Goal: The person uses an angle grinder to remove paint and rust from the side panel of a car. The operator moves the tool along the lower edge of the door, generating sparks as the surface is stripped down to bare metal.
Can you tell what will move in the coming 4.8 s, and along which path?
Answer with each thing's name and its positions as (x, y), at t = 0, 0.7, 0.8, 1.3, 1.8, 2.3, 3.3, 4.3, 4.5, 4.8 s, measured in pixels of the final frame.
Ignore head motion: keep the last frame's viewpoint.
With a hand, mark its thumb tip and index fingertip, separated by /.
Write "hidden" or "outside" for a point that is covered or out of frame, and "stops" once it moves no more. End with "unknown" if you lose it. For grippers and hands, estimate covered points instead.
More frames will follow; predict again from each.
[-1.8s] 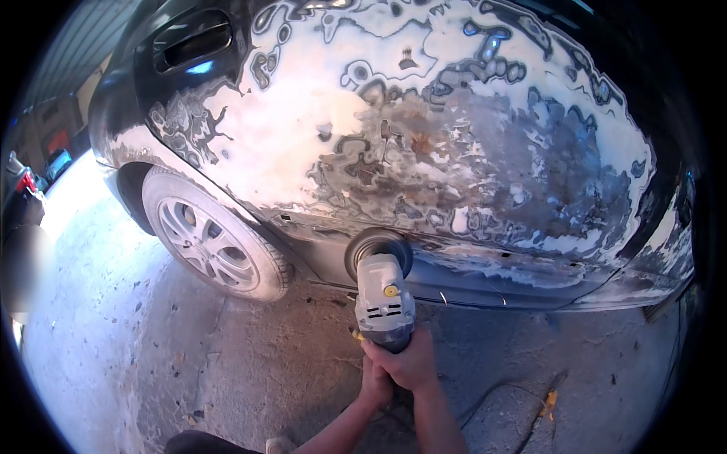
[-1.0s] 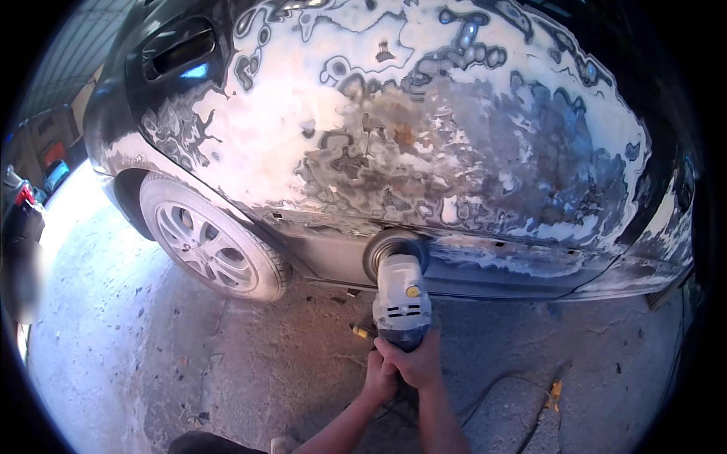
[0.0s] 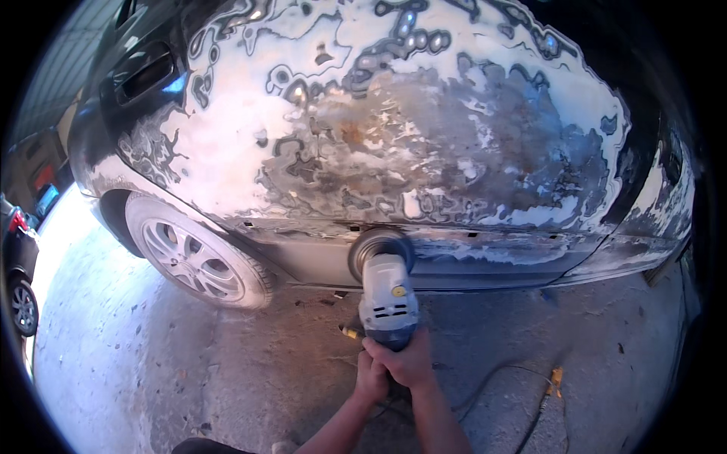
gray angle grinder: (387, 293) (410, 295) (397, 297) (420, 294) (386, 298) (419, 296) (412, 298) (411, 296) (381, 295) (377, 294)
left hand: (380, 352)/(394, 342) (399, 351)/(405, 349) (397, 354)/(404, 349) (404, 353)/(403, 349) (376, 357)/(373, 359) (388, 358)/(373, 359) (382, 361)/(376, 357) (392, 356)/(394, 344) (374, 357)/(378, 343) (376, 363)/(378, 345)
right hand: (370, 343)/(376, 328) (391, 342)/(394, 331) (386, 343)/(391, 331) (394, 343)/(400, 329) (374, 341)/(385, 327) (396, 337)/(406, 320) (399, 344)/(405, 327) (392, 342)/(398, 327) (383, 343)/(391, 328) (380, 342)/(389, 325)

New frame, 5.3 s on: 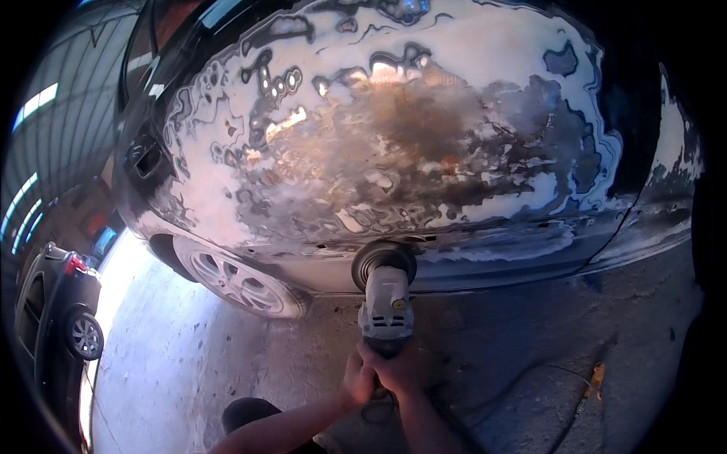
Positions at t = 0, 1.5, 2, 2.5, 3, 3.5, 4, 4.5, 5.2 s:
gray angle grinder: (386, 303) (355, 304) (341, 308) (338, 306) (336, 305) (330, 305) (321, 302) (310, 301) (314, 304)
left hand: (372, 362)/(380, 345) (356, 366)/(364, 352) (353, 363)/(365, 350) (343, 360)/(357, 352) (343, 363)/(354, 354) (339, 362)/(353, 355) (334, 359)/(347, 348) (326, 357)/(340, 345) (335, 359)/(347, 348)
right hand: (359, 347)/(374, 333) (336, 348)/(347, 334) (330, 351)/(341, 339) (321, 349)/(334, 337) (315, 348)/(326, 336) (308, 346)/(322, 334) (304, 345)/(318, 332) (298, 344)/(309, 332) (306, 345)/(317, 332)

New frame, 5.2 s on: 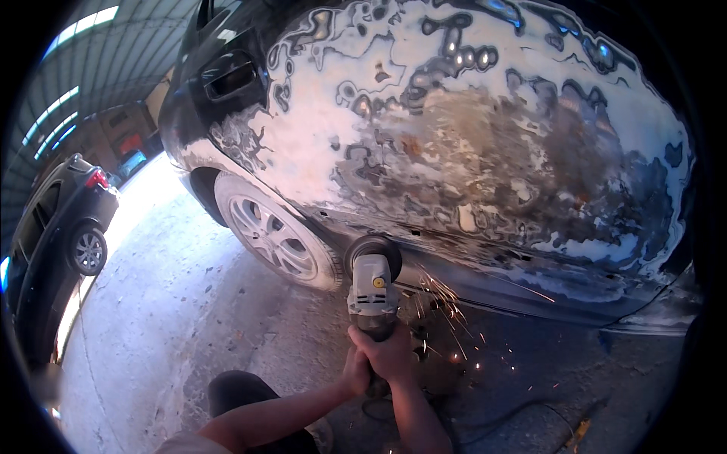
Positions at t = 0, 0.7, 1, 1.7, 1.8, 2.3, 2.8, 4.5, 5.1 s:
gray angle grinder: (373, 287) (395, 293) (398, 296) (419, 299) (420, 299) (428, 304) (470, 310) (490, 310) (503, 314)
left hand: (376, 349)/(388, 340) (385, 351)/(398, 342) (390, 358)/(402, 346) (398, 356)/(407, 351) (397, 358)/(405, 353) (410, 356)/(416, 355) (422, 355)/(421, 362) (439, 363)/(441, 355) (450, 366)/(456, 357)
right hand: (357, 330)/(369, 318) (374, 337)/(387, 322) (380, 337)/(391, 325) (391, 341)/(402, 331) (393, 339)/(404, 329) (405, 344)/(415, 335) (439, 347)/(449, 335) (464, 348)/(474, 334) (474, 347)/(483, 335)

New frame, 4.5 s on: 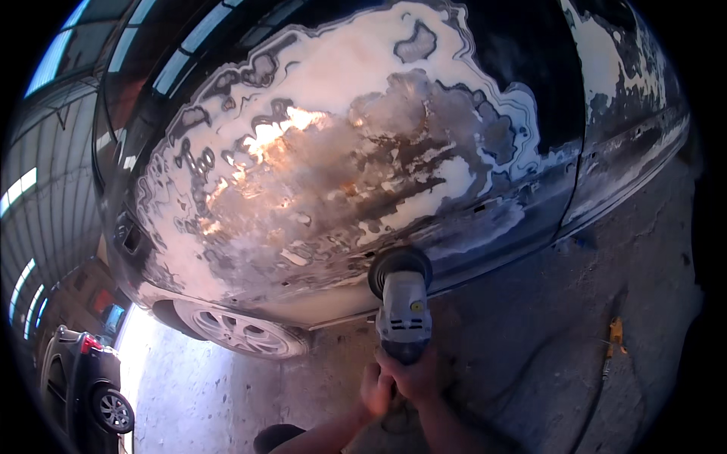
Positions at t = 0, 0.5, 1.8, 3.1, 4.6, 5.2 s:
gray angle grinder: (404, 306) (418, 303) (437, 293) (461, 286) (480, 279) (485, 274)
left hand: (391, 371)/(393, 363) (401, 370)/(405, 359) (410, 364)/(412, 351) (425, 347)/(434, 345) (442, 342)/(445, 337) (449, 337)/(447, 331)
right hand: (380, 353)/(392, 335) (389, 348)/(400, 332) (404, 339)/(413, 329) (428, 329)/(434, 323) (446, 320)/(451, 315) (455, 314)/(460, 308)

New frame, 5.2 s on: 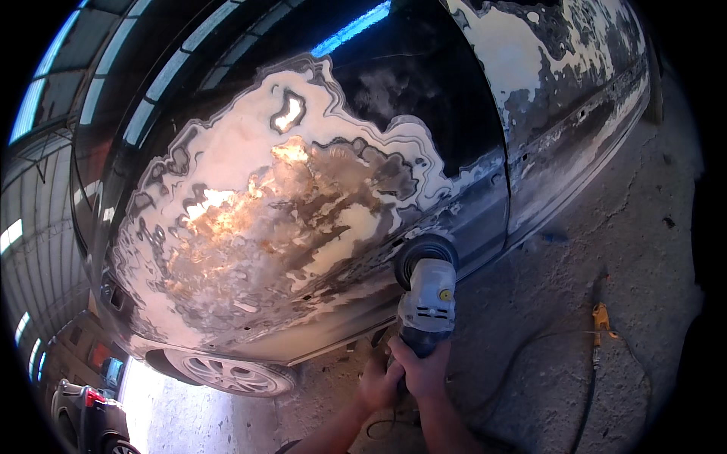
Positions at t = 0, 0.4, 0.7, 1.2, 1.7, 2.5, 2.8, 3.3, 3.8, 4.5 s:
gray angle grinder: (428, 296) (433, 292) (436, 285) (448, 285) (428, 290) (438, 284) (441, 281) (455, 281) (426, 293) (405, 311)
left hand: (403, 359)/(405, 352) (404, 359)/(405, 350) (407, 355)/(408, 347) (417, 350)/(414, 345) (406, 359)/(406, 351) (410, 354)/(407, 344) (412, 351)/(411, 341) (421, 347)/(414, 339) (405, 363)/(404, 353) (389, 384)/(386, 372)
right hand: (396, 339)/(403, 333) (401, 336)/(408, 330) (404, 333)/(410, 327) (415, 327)/(421, 324) (398, 338)/(407, 330) (405, 331)/(414, 325) (411, 327)/(419, 322) (421, 320)/(426, 321) (396, 341)/(403, 338) (375, 358)/(391, 343)

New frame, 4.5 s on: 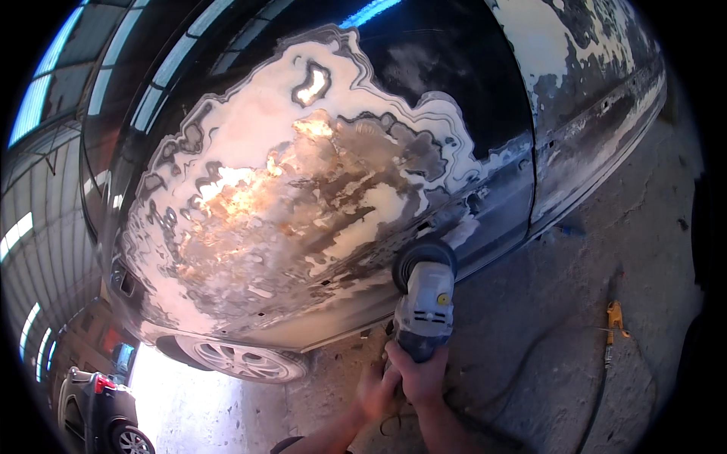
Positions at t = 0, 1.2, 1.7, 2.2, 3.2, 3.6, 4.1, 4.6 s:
gray angle grinder: (426, 300) (434, 296) (389, 327) (385, 319) (368, 332) (356, 331) (354, 334) (346, 340)
left hand: (406, 375)/(402, 362) (403, 365)/(405, 356) (375, 384)/(380, 385) (376, 382)/(382, 385) (369, 385)/(381, 388) (359, 385)/(373, 380) (353, 388)/(367, 378) (351, 387)/(364, 375)
right hand: (394, 348)/(411, 333) (397, 341)/(406, 333) (362, 368)/(373, 352) (360, 366)/(372, 350) (350, 375)/(360, 360) (340, 379)/(348, 365) (333, 380)/(344, 365) (331, 380)/(341, 367)

